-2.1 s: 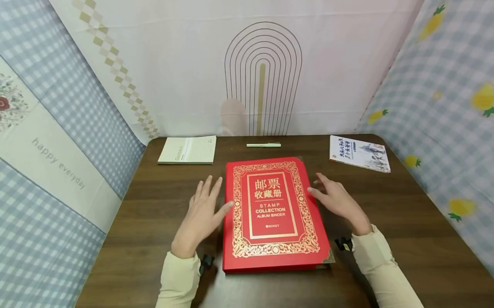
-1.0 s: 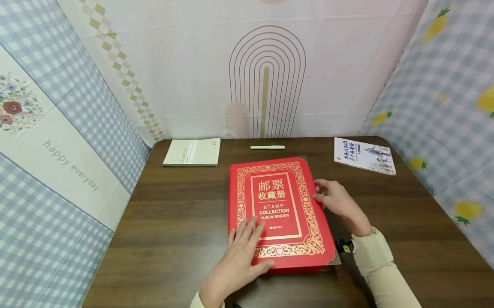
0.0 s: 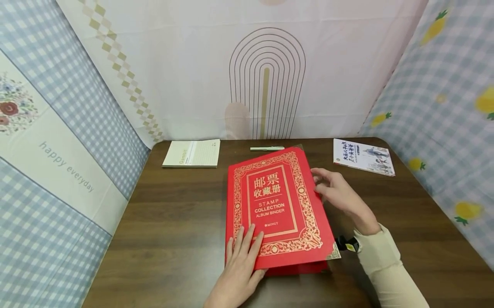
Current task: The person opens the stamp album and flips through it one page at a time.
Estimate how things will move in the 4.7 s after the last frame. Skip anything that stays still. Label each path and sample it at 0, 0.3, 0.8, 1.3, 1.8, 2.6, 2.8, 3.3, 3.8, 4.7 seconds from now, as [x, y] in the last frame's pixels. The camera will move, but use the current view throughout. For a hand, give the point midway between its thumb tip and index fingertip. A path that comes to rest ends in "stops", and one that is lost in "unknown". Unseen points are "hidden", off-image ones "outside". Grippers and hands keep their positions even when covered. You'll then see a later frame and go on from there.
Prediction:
red stamp album: [276, 210] [275, 210] [275, 208] [271, 209] [267, 209] [265, 213] [263, 214] [264, 218] [255, 215] [232, 217]
left hand: [268, 251] [266, 251] [264, 249] [258, 248] [246, 244] [235, 245] [233, 244] [224, 244] [215, 254] [179, 253]
right hand: [312, 178] [308, 176] [306, 170] [301, 164] [294, 167] [290, 175] [290, 179] [288, 185] [288, 187] [289, 189]

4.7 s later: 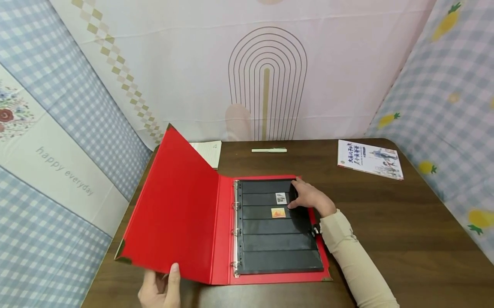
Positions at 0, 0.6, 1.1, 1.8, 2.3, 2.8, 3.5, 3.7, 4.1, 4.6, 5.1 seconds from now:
red stamp album: [230, 222] [223, 222] [222, 223] [222, 227] [222, 228] [222, 228] [221, 227] [221, 228] [225, 229] stops
left hand: [174, 259] [147, 260] [126, 265] [121, 272] [141, 268] [173, 254] [197, 245] [200, 244] stops

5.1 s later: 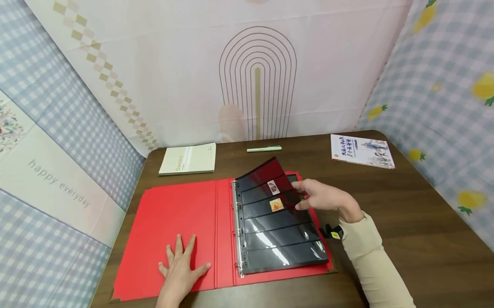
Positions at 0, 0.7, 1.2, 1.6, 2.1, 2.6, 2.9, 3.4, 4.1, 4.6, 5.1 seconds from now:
left hand: [205, 249] [203, 250] [199, 244] [200, 219] [224, 194] [238, 188] [237, 187] [227, 193] [222, 194] [218, 193] [211, 189]
right hand: [292, 196] [288, 186] [278, 179] [265, 176] [252, 176] [236, 180] [234, 181] [239, 185] [266, 183] [278, 190] [280, 192]

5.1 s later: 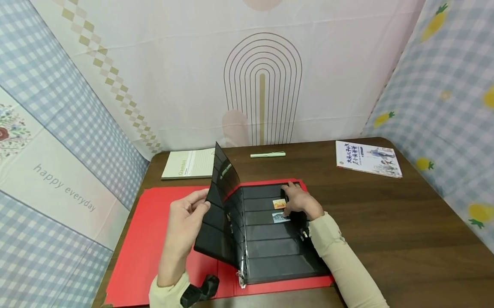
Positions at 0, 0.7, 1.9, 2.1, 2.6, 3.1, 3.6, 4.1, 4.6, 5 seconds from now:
left hand: [213, 196] [203, 203] [168, 219] [165, 222] [164, 234] [167, 242] [168, 247] [175, 251] [185, 254] [191, 255]
right hand: [284, 199] [284, 198] [286, 198] [286, 198] [287, 197] [288, 196] [289, 199] [288, 196] [297, 190] [303, 190]

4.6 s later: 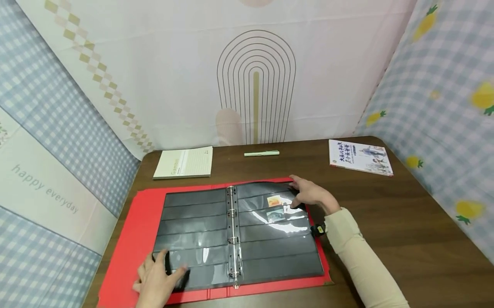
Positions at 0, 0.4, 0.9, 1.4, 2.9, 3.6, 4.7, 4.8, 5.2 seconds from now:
left hand: [178, 256] [185, 257] [188, 261] [190, 264] [191, 263] [191, 264] [186, 256] [184, 250] [180, 226]
right hand: [291, 190] [298, 189] [303, 195] [301, 196] [268, 171] [242, 172] [212, 173] [211, 173] [198, 178]

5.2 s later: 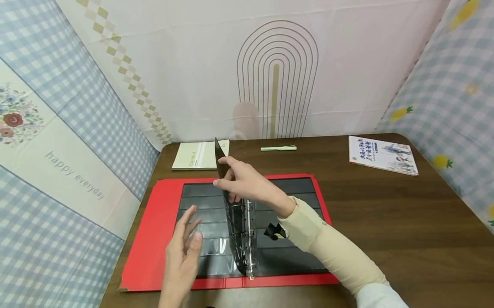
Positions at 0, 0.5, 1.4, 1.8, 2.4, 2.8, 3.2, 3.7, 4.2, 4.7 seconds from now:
left hand: [200, 218] [214, 201] [197, 203] [186, 207] [173, 219] [172, 224] [172, 229] [178, 235] [182, 240] [183, 243]
right hand: [218, 171] [216, 171] [236, 173] [256, 170] [278, 178] [288, 181] [298, 187] [303, 196] stops

